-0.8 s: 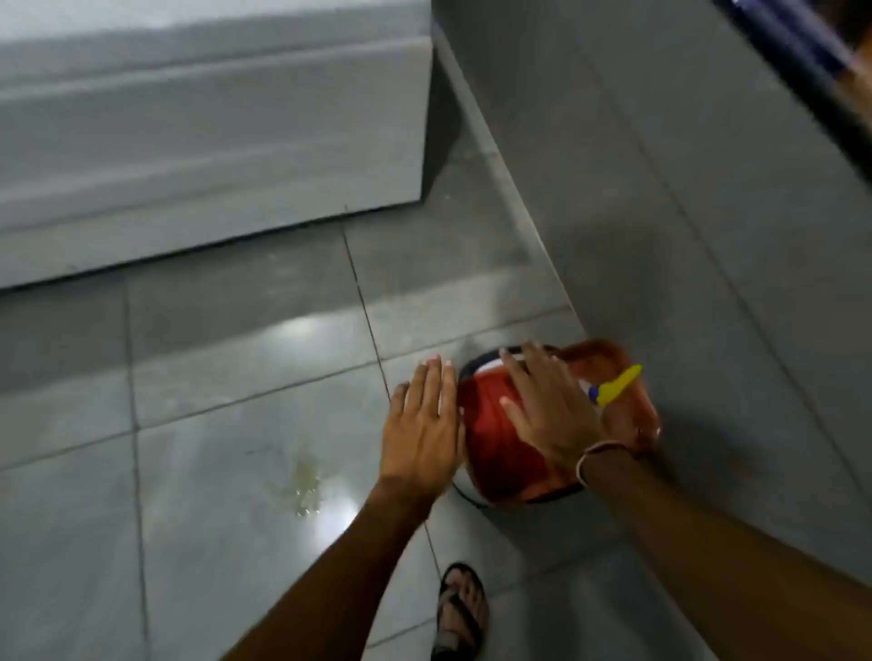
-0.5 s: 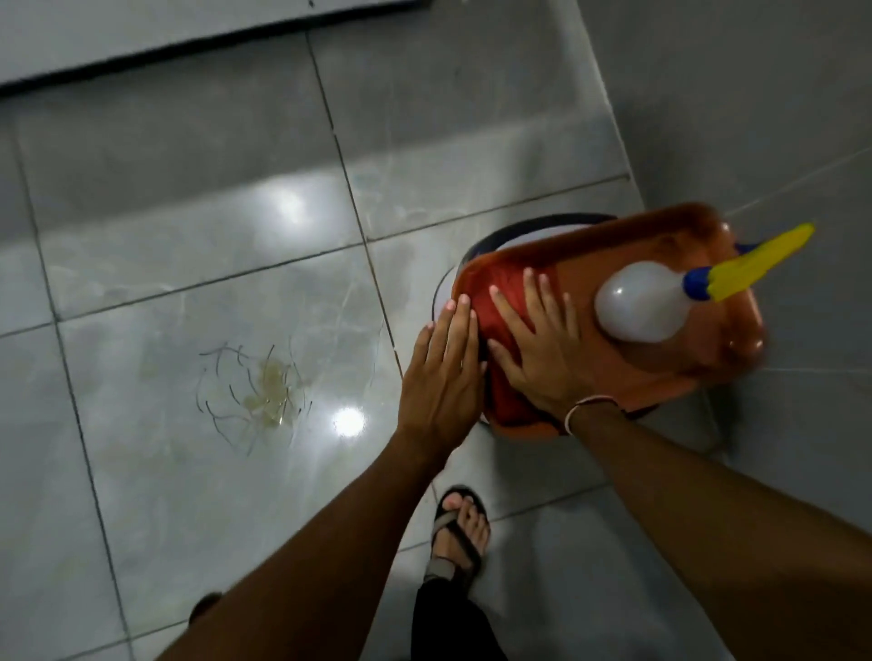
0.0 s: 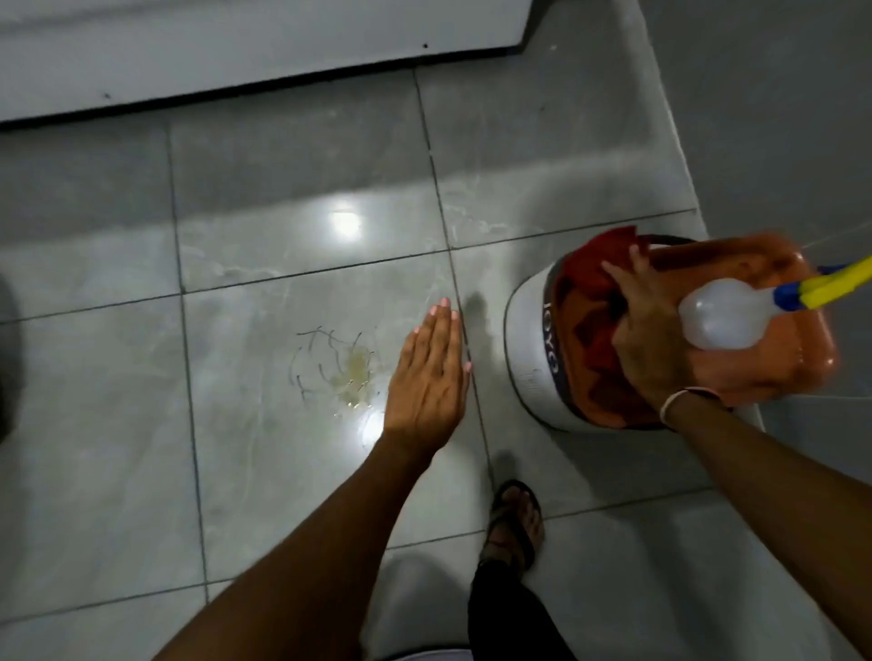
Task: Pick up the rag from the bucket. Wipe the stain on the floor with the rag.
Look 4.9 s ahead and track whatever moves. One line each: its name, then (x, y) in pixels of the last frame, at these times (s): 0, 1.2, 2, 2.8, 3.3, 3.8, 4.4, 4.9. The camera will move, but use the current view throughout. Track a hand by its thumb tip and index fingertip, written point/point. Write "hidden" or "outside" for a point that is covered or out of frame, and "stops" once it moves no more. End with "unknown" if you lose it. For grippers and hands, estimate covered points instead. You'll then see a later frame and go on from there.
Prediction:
red rag: (609, 320) (344, 439) (395, 409) (341, 399) (337, 332) (379, 403) (419, 406) (319, 400)
left hand: (464, 361)/(449, 315) (256, 435)/(240, 411) stops
right hand: (627, 313)/(614, 268) (340, 458)/(320, 440) (390, 414)/(376, 391) (329, 413)/(319, 383) (318, 328)/(321, 299) (378, 412)/(360, 399) (412, 413)/(401, 386) (313, 413)/(296, 393)

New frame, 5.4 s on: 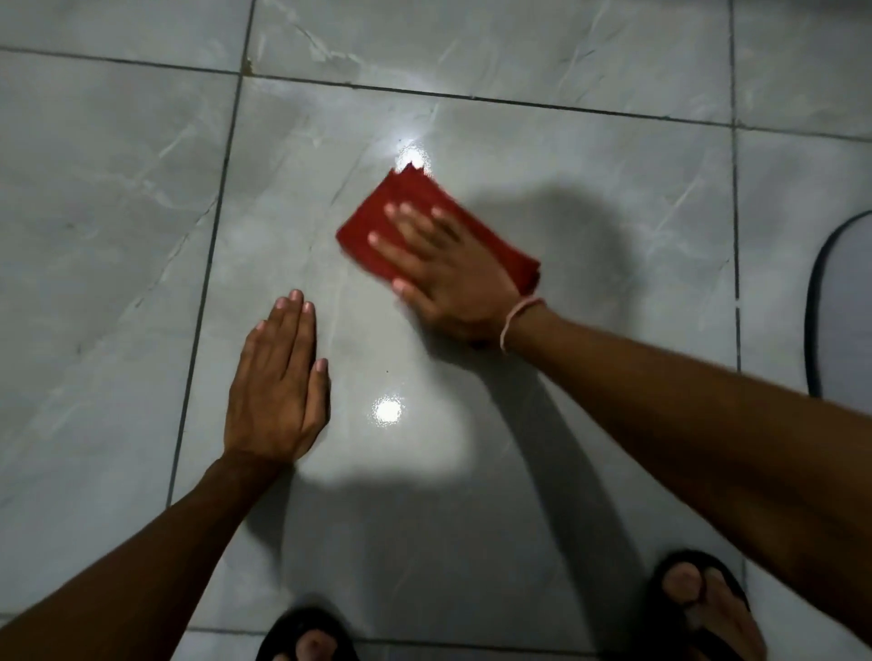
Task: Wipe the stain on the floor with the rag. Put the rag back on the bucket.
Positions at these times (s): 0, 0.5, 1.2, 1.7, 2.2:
red rag: (436, 249) (561, 200) (563, 223) (635, 462) outside
left hand: (316, 362)/(300, 306) (319, 360)/(302, 304) (317, 360)/(302, 304) (445, 377)/(398, 309) outside
right hand: (395, 278)/(376, 229) (514, 200)/(517, 150) (514, 230)/(513, 180) (653, 503)/(602, 403) outside

